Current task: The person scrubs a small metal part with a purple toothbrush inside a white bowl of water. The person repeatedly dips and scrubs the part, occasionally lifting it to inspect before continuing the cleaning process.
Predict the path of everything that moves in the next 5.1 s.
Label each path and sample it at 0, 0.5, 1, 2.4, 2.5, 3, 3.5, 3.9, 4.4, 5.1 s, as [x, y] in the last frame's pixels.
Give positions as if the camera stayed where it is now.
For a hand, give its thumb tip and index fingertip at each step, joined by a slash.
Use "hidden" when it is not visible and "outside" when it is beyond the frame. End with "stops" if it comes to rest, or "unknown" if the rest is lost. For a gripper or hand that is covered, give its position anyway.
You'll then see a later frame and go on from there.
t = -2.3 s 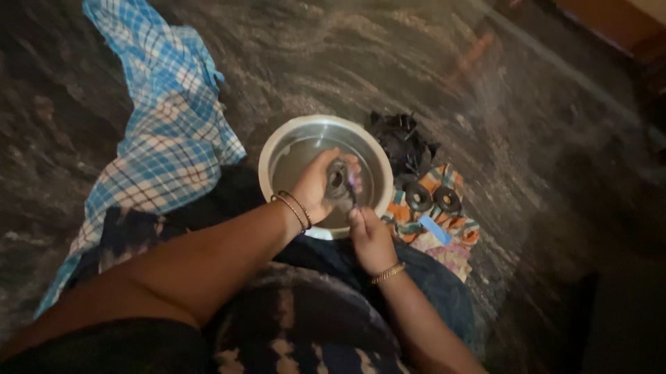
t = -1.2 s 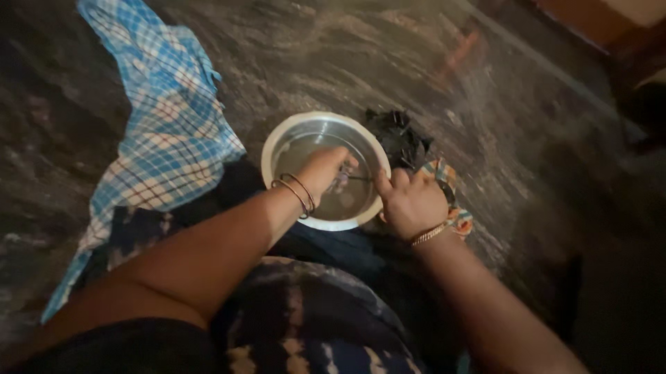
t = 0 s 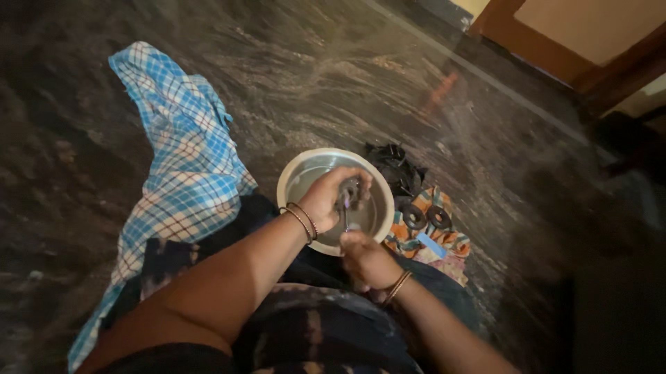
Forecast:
small round metal burner part: [351, 191] [360, 185] [349, 184] [347, 190] [342, 190] [348, 197] [340, 184] [354, 181] [366, 184] [355, 177]
purple toothbrush: [346, 229] [365, 237] [364, 213] [345, 231] [361, 225] [359, 226] [369, 229] [365, 230] [367, 226] [365, 216]
left hand: [353, 167]/[365, 178] [347, 163]/[370, 166] [340, 155]/[357, 162] [346, 161]/[358, 174] [343, 160]/[353, 181] [354, 172]/[366, 174] [340, 157]/[354, 163] [353, 165]/[369, 175] [363, 165]/[379, 180] [352, 150]/[369, 160]
right hand: [347, 242]/[344, 248] [362, 213]/[354, 228] [364, 221]/[361, 234] [342, 237]/[337, 248] [354, 228]/[361, 231] [355, 231]/[361, 237] [373, 245]/[369, 229] [376, 234]/[357, 236] [365, 244]/[346, 246] [366, 231]/[351, 227]

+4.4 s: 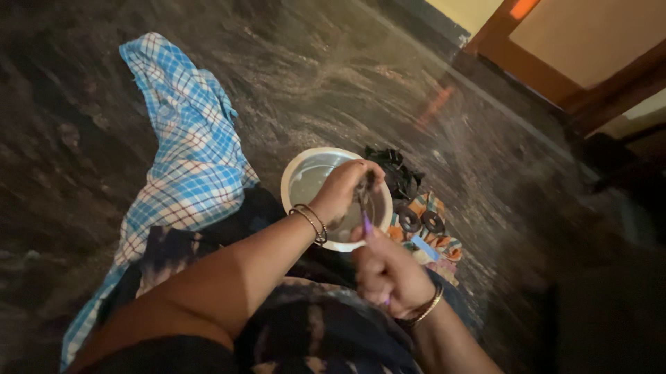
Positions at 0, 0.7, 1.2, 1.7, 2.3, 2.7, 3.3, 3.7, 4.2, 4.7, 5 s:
small round metal burner part: [366, 184] [356, 177] [360, 182] [352, 180] [352, 195] [345, 202] [347, 193] [356, 186] [357, 193] [357, 198] [350, 192]
purple toothbrush: [366, 223] [365, 213] [363, 220] [358, 223] [354, 244] [361, 229] [359, 228] [353, 231] [348, 237] [349, 240] [364, 229]
left hand: [365, 165]/[379, 181] [355, 151]/[370, 161] [374, 158]/[380, 175] [347, 150]/[368, 164] [356, 157]/[368, 190] [356, 169]/[362, 187] [357, 170]/[364, 185] [358, 154]/[369, 172] [362, 167]/[369, 181] [367, 169]/[378, 182] [355, 165]/[361, 177]
right hand: [364, 241]/[345, 243] [366, 228]/[351, 224] [358, 238]/[367, 229] [356, 234]/[339, 240] [347, 263]/[334, 247] [360, 260]/[363, 242] [360, 249]/[361, 236] [337, 264]/[336, 246] [338, 275]/[338, 255] [337, 277]/[338, 256] [358, 262]/[357, 238]

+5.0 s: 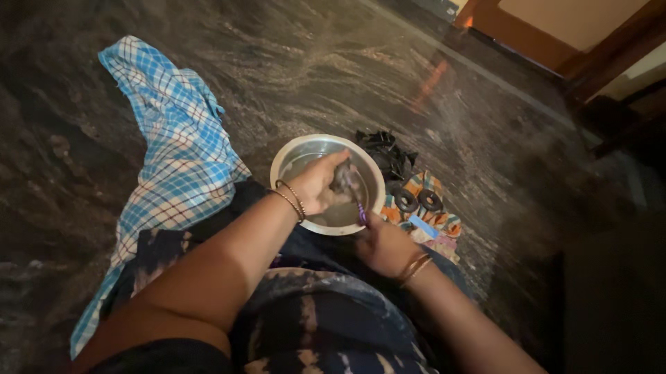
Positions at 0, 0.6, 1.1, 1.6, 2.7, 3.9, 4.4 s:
small round metal burner part: [343, 177] [345, 177] [351, 174] [347, 175] [344, 163] [348, 171] [339, 166]
purple toothbrush: [361, 212] [345, 222] [351, 219] [353, 218] [363, 194] [366, 188] [365, 195]
left hand: [346, 149]/[353, 161] [346, 148]/[358, 159] [356, 144]/[365, 161] [350, 147]/[358, 161] [344, 140]/[354, 142] [340, 144]/[357, 150] [332, 140]/[349, 143]
right hand: [358, 246]/[355, 222] [336, 258]/[336, 241] [343, 250]/[344, 235] [349, 247]/[353, 231] [358, 222]/[365, 203] [368, 212]/[370, 179] [373, 219]/[368, 183]

